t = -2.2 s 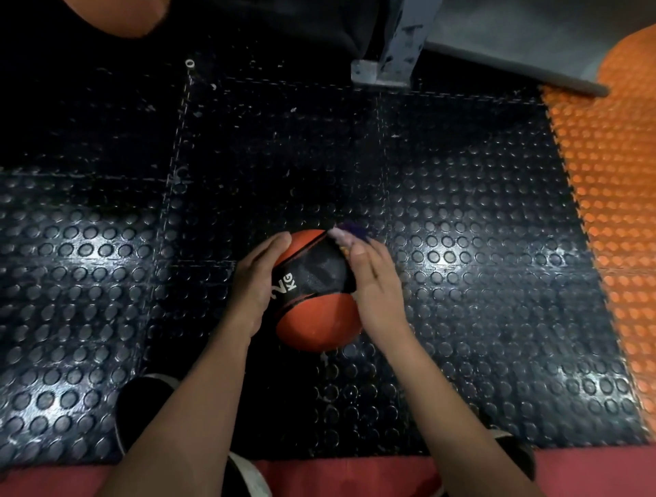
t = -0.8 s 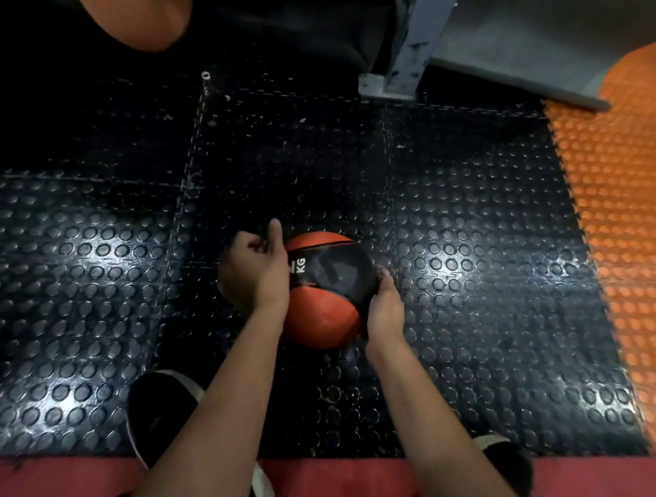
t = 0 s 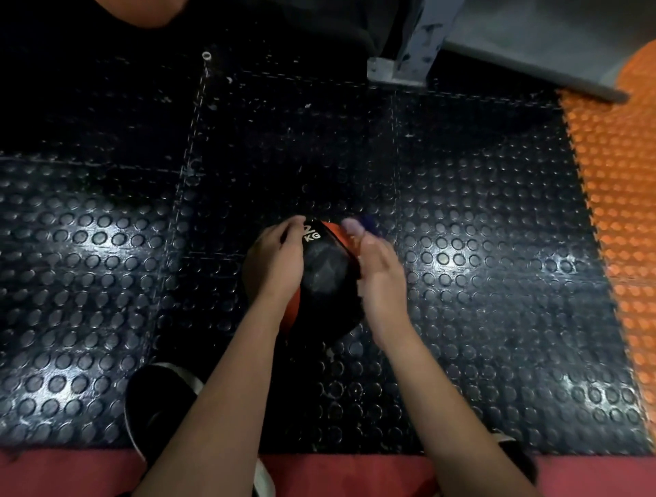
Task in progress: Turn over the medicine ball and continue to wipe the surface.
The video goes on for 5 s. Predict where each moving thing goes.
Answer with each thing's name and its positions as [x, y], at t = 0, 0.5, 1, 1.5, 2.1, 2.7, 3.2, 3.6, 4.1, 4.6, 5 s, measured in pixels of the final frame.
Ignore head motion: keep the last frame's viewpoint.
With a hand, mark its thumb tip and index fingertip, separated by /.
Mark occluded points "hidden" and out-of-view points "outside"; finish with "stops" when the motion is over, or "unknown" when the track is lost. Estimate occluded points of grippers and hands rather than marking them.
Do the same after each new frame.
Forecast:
orange and black 2 kg medicine ball: [316, 279] [315, 281] [313, 278] [318, 280] [312, 275] [314, 282] [319, 287] [320, 288] [319, 290] [318, 289] [335, 283]
purple and blue wiping cloth: [360, 226] [370, 242] [366, 243] [360, 236] [354, 238] [353, 234] [358, 245] [358, 228] [362, 236] [363, 250] [396, 257]
left hand: [293, 217]/[302, 214] [293, 223]/[312, 217] [294, 218]/[308, 210] [302, 224]/[314, 217] [301, 221]/[314, 214] [298, 226]/[309, 219] [289, 233]/[306, 227] [301, 233]/[319, 226] [279, 236]/[294, 246] [281, 226]/[282, 245] [313, 217]/[315, 229]
right hand: [371, 238]/[349, 225] [375, 256]/[355, 240] [366, 254]/[355, 243] [363, 234]/[352, 236] [352, 248]/[343, 247] [355, 234]/[350, 227] [367, 248]/[345, 250] [366, 225]/[352, 224] [378, 243]/[358, 236] [368, 250]/[346, 246] [400, 254]/[382, 244]

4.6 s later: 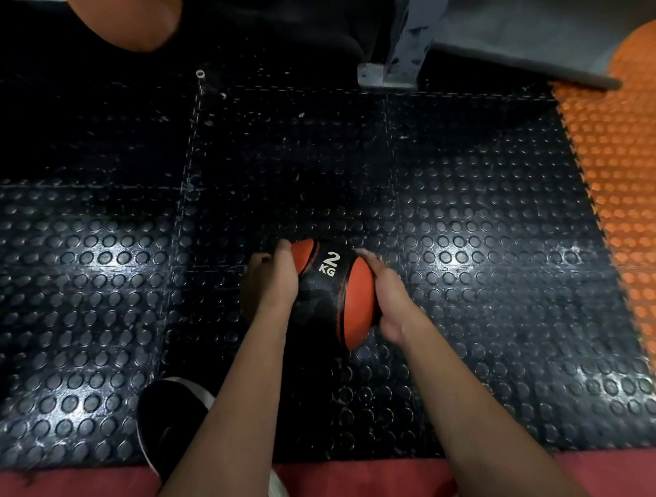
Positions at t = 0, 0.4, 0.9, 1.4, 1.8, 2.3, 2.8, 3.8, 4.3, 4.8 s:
orange and black 2 kg medicine ball: [322, 295] [338, 289] [331, 286] [329, 286] [332, 293] [339, 284] [325, 292] [320, 295] stops
purple and blue wiping cloth: [364, 254] [397, 258] [381, 260] [377, 248] [388, 279] [396, 250] [341, 232] [357, 237] [354, 231] [369, 240]
left hand: [281, 236]/[283, 254] [311, 225]/[315, 236] [290, 227]/[301, 242] [295, 223]/[306, 240] [305, 215]/[313, 228] [281, 251]/[289, 249] [296, 234]/[311, 233] [288, 238]/[304, 238] [291, 235]/[307, 237] [248, 261]/[274, 273]
right hand: [369, 253]/[347, 250] [401, 255]/[382, 247] [383, 255]/[363, 250] [385, 247]/[365, 243] [389, 274]/[367, 268] [400, 252]/[383, 241] [347, 239]/[326, 228] [368, 241]/[347, 234] [364, 234]/[342, 227] [377, 242]/[358, 235]

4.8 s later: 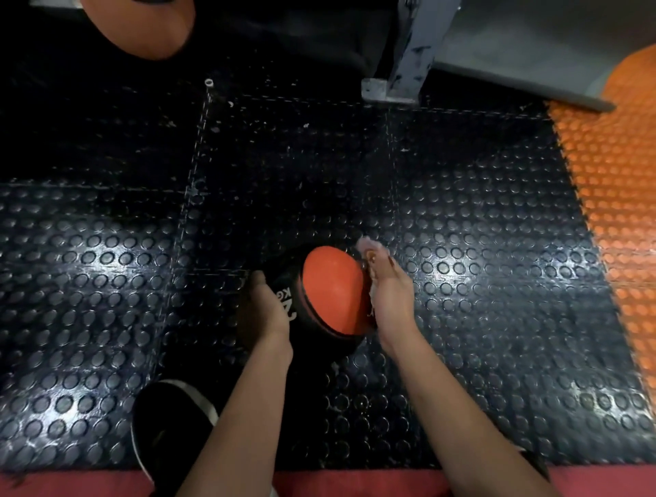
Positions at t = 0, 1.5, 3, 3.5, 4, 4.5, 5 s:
orange and black 2 kg medicine ball: [319, 300] [326, 307] [330, 292] [336, 294] [333, 292] [335, 292] [323, 291]
purple and blue wiping cloth: [370, 248] [354, 260] [362, 235] [376, 243] [373, 240] [386, 263] [353, 233]
left hand: [251, 266]/[275, 278] [276, 235]/[302, 248] [292, 232]/[292, 249] [303, 233]/[304, 244] [300, 231]/[301, 241] [308, 230]/[306, 242] [292, 231]/[299, 250]
right hand: [377, 250]/[359, 243] [357, 258]/[343, 260] [363, 242]/[348, 227] [383, 244]/[362, 238] [379, 241]/[358, 236] [382, 254]/[360, 252] [352, 242]/[340, 228]

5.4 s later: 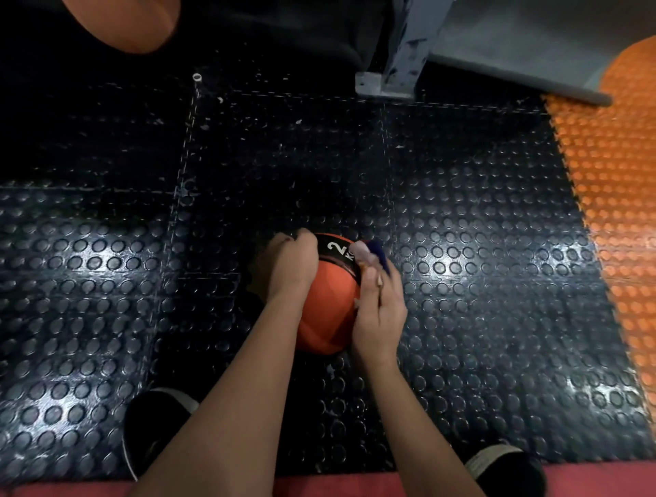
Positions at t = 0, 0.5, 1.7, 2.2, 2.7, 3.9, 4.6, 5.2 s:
purple and blue wiping cloth: [368, 253] [377, 262] [380, 264] [376, 285] [373, 250] [367, 262] [366, 247] [369, 250]
left hand: [299, 230]/[303, 248] [306, 231]/[310, 247] [292, 235]/[299, 237] [287, 241]/[294, 239] [291, 236]/[298, 237] [282, 239]/[294, 241] [280, 236]/[294, 240] [276, 237]/[293, 244]
right hand: [372, 269]/[359, 244] [384, 268]/[360, 263] [386, 259]/[361, 255] [376, 280]/[359, 275] [378, 258]/[357, 251] [372, 257]/[350, 256] [373, 249]/[351, 244] [376, 257]/[353, 249]

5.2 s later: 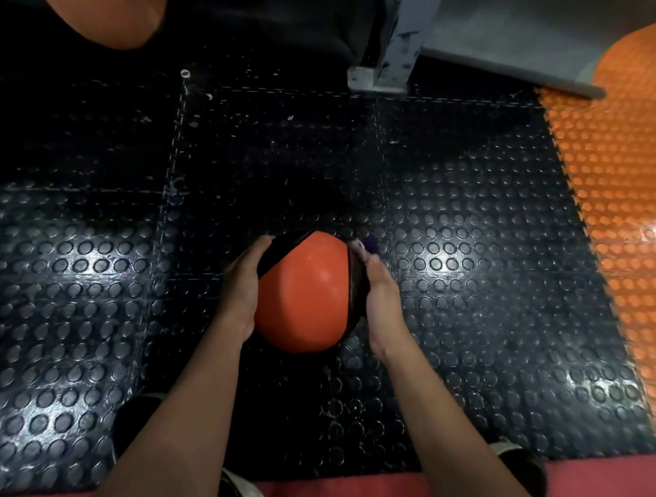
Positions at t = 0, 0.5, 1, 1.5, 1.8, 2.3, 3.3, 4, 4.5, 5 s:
orange and black 2 kg medicine ball: [306, 291] [303, 283] [298, 283] [294, 278] [283, 282] [285, 289] [292, 291] [316, 272] [313, 279] [313, 283]
purple and blue wiping cloth: [364, 247] [347, 221] [353, 229] [352, 231] [335, 234] [346, 253] [351, 240] [381, 231] [368, 244] [363, 246]
left hand: [267, 235]/[285, 242] [241, 229]/[247, 250] [309, 248]/[249, 232] [296, 244]/[246, 229] [279, 241]/[240, 231] [261, 237]/[240, 230] [284, 248]/[261, 217] [288, 215]/[273, 234] [277, 228]/[263, 234] [282, 234]/[266, 232]
right hand: [371, 254]/[347, 247] [348, 224]/[328, 218] [340, 232]/[337, 222] [336, 229]/[331, 217] [325, 250]/[320, 225] [351, 256]/[337, 244] [356, 244]/[354, 242] [395, 235]/[379, 227] [379, 250]/[366, 240] [365, 240]/[350, 247]

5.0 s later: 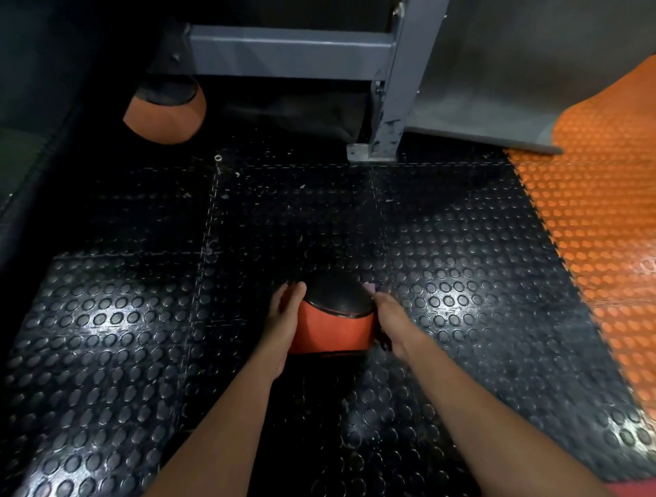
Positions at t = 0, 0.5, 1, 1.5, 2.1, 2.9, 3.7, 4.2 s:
orange and black 2 kg medicine ball: [330, 321] [335, 318] [329, 320] [326, 326] [318, 328] [326, 333] [324, 334] [320, 332]
purple and blue wiping cloth: [370, 289] [376, 283] [369, 288] [365, 280] [362, 292] [371, 299] [364, 288] [363, 302]
left hand: [304, 282]/[290, 281] [315, 275]/[291, 286] [311, 275]/[289, 286] [311, 275]/[269, 280] [288, 276]/[281, 287] [304, 279]/[299, 277] [285, 285]/[284, 304] [279, 285]/[280, 307]
right hand: [371, 283]/[359, 290] [382, 287]/[361, 290] [377, 293]/[357, 290] [373, 290]/[356, 287] [365, 302]/[353, 300] [372, 307]/[356, 300] [371, 299]/[358, 299] [366, 303]/[352, 306]

